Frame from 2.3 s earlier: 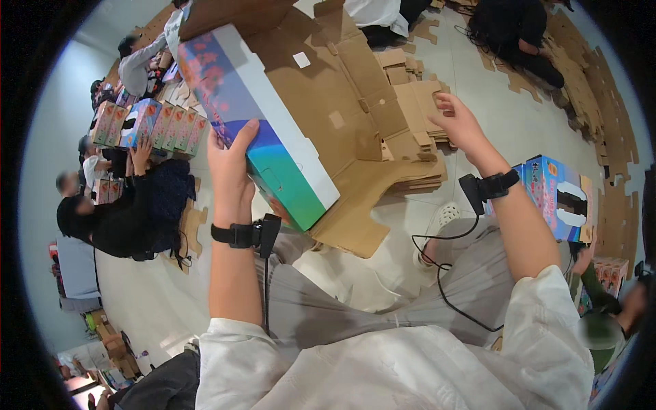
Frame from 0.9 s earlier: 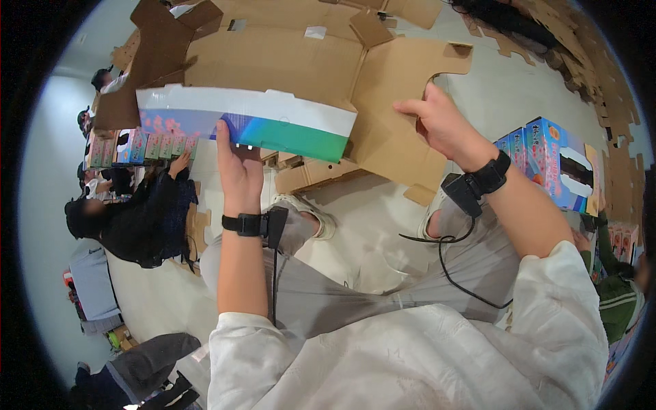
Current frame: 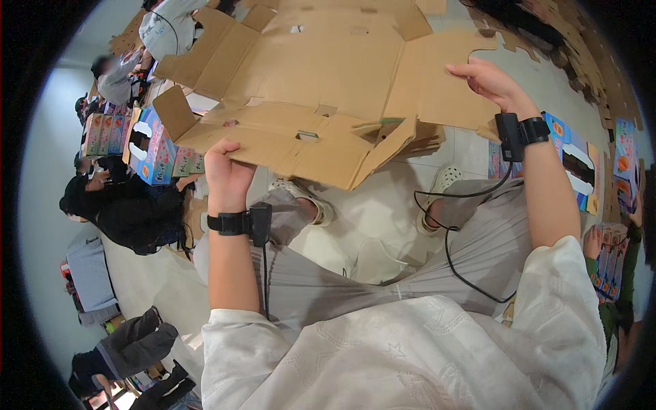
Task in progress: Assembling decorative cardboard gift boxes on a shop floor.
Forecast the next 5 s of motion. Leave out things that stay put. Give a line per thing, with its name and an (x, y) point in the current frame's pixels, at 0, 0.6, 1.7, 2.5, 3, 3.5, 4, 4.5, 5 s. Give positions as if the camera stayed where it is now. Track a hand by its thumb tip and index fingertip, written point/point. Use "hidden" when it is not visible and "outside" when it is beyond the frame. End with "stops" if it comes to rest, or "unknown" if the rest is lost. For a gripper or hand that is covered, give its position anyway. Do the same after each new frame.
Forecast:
printed cardboard gift box with green-blue side: (313, 87) (301, 78) (325, 99) (300, 151) stops
blue and orange peach gift box: (152, 147) (152, 147) (152, 147) (157, 136) (161, 113) (288, 62) (330, 11) (273, 34) (254, 22)
left hand: (236, 140)/(241, 120) (231, 105)/(233, 96) (331, 134)/(343, 126) (191, 141)/(170, 138) (202, 119)/(179, 108) (277, 134)/(298, 106) (281, 80)/(262, 75) (317, 73)/(314, 74) (311, 85)/(285, 65)
right hand: (449, 65)/(444, 64) (471, 43)/(453, 42) (450, 44)/(437, 46) (397, 80)/(392, 88) (376, 96)/(372, 98) (378, 72)/(372, 78) (361, 42)/(365, 44) (324, 68)/(381, 32) (323, 72)/(365, 31)

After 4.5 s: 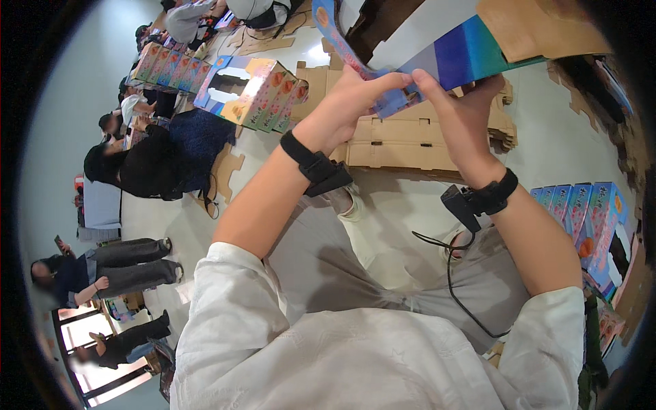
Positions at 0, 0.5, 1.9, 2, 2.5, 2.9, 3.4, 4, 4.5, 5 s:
blue and orange peach gift box: (441, 36) (439, 26) (359, 29) (359, 32) (344, 46) (347, 57) (345, 96) (326, 139) (330, 145) (335, 144)
left hand: (406, 76)/(399, 75) (397, 85)/(373, 57) (312, 44)/(326, 53) (311, 44)/(327, 54) (322, 46)/(333, 66) (332, 52)/(341, 72) (354, 68)/(335, 56) (333, 103)/(306, 42) (326, 105)/(327, 52) (324, 97)/(329, 52)
right hand: (416, 73)/(474, 59) (414, 77)/(459, 53) (440, 86)/(460, 67) (441, 85)/(461, 68) (440, 87)/(463, 70) (444, 89)/(466, 73) (452, 90)/(460, 79) (455, 124)/(451, 103) (445, 137)/(444, 113) (438, 139)/(441, 115)

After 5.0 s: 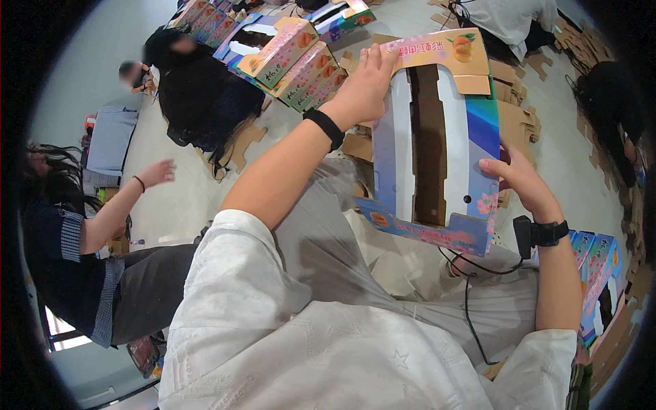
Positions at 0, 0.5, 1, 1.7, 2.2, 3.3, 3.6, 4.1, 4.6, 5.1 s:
blue and orange peach gift box: (433, 141) (437, 148) (440, 132) (443, 121) (430, 122) (466, 86) (502, 79) (471, 80) (469, 34) (454, 104)
left hand: (377, 91)/(396, 50) (359, 81)/(379, 55) (368, 81)/(354, 76) (356, 73)/(364, 67) (329, 72)/(337, 58) (330, 42)/(355, 43) (379, 45)/(400, 43) (450, 61)/(455, 59) (477, 36)/(483, 38) (466, 191)/(457, 194)
right hand: (484, 162)/(486, 140) (484, 172)/(488, 137) (519, 146)/(520, 122) (530, 139)/(530, 125) (539, 159)/(531, 126) (575, 167)/(568, 146) (565, 151)/(550, 107) (566, 113)/(537, 100) (581, 88)/(562, 66) (521, 139)/(511, 148)

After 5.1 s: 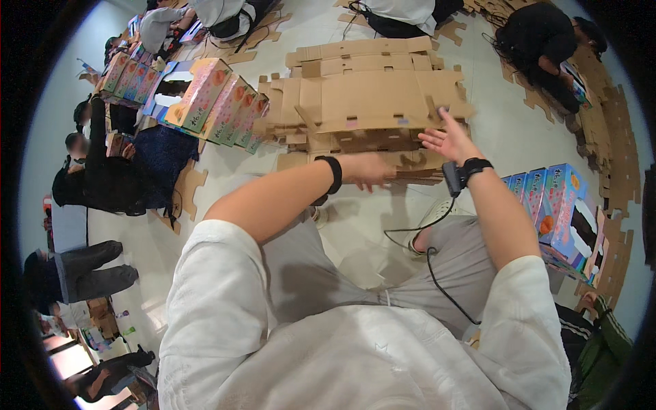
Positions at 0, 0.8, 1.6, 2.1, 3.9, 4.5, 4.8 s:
blue and orange peach gift box: (369, 97) (281, 112) stops
blue and pink peach gift box: (572, 217) (572, 217) (577, 172) (414, 91) (341, 135) (353, 133) (338, 116)
left hand: (398, 175)/(392, 179) (345, 147)/(349, 138) (362, 163)/(364, 154) (330, 84)/(337, 74) (373, 104)/(325, 77) (365, 92)/(312, 52) (380, 105)/(329, 46)
right hand: (440, 109)/(435, 120) (406, 134)/(406, 117) (565, 161)/(593, 154) (440, 174)/(424, 115) (366, 161)/(385, 164) (427, 118)/(435, 127) (424, 132)/(421, 148)

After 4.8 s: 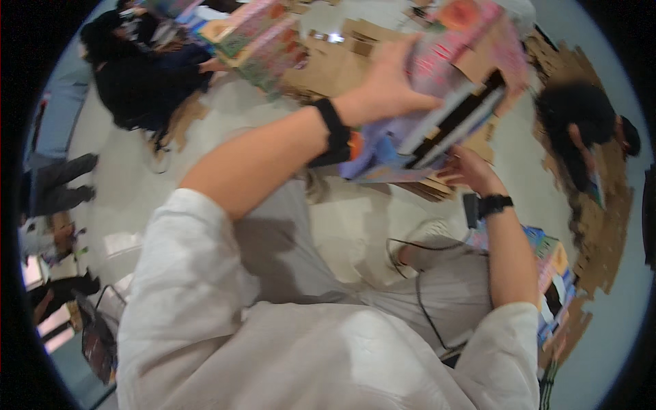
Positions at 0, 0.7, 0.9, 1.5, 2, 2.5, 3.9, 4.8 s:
blue and pink peach gift box: (436, 97) (432, 103) (431, 104) (422, 95) (420, 91) (433, 100) (438, 107) (430, 101)
left hand: (439, 105)/(416, 33) (429, 110)/(421, 35) (427, 107)/(412, 34) (432, 114)/(413, 50) (420, 111)/(419, 62) (423, 111)/(424, 56) (430, 114)/(428, 49) (421, 112)/(416, 52)
right hand: (451, 145)/(441, 158) (440, 158)/(431, 159) (437, 158)/(427, 155) (476, 127)/(468, 118) (454, 95)/(460, 89) (454, 90)/(456, 87) (489, 87)/(473, 76) (478, 86)/(462, 77)

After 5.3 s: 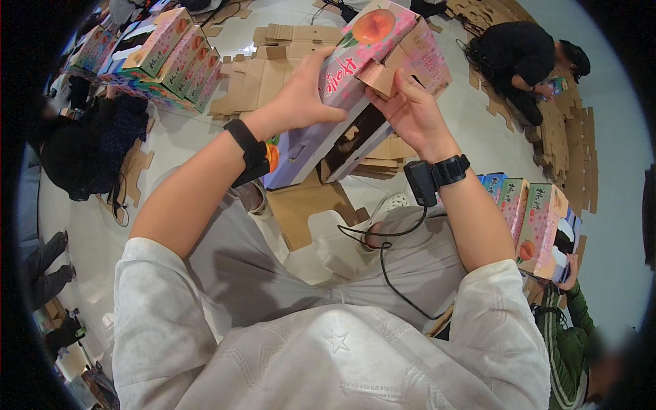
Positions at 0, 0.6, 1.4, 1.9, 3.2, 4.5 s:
blue and pink peach gift box: (354, 108) (343, 103) (343, 115) (344, 118) (303, 73) (313, 59)
left hand: (343, 113)/(336, 50) (324, 87)/(308, 38) (314, 82)/(298, 48) (315, 87)/(299, 56) (228, 36)/(231, 30) (240, 42)/(220, 30)
right hand: (404, 69)/(382, 67) (393, 82)/(391, 95) (417, 78)/(421, 70) (419, 79)/(418, 82) (435, 116)/(442, 119) (382, 118)/(370, 121)

